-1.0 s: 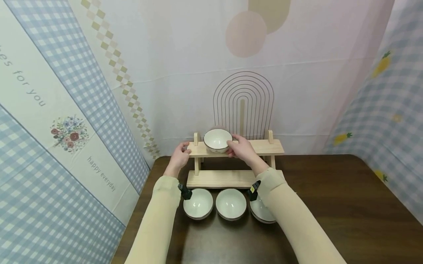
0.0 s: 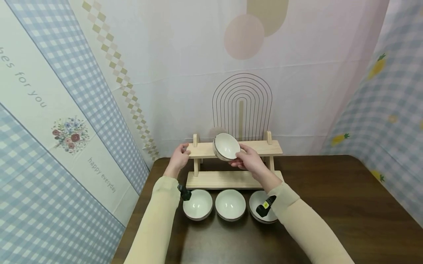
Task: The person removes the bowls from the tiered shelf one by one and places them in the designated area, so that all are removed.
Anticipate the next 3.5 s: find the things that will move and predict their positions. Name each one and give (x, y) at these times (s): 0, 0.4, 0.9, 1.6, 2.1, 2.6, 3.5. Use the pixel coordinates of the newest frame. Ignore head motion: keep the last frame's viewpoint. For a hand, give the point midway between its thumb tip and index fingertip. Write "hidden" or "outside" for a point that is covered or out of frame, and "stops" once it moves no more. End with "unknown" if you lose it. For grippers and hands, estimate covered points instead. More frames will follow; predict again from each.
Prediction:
white ceramic bowl with dark rim: (227, 147) (233, 156) (242, 171) (260, 180) (278, 185) (290, 190) (302, 206)
right hand: (238, 148) (245, 157) (255, 171) (272, 179) (290, 185) (302, 190) (315, 200)

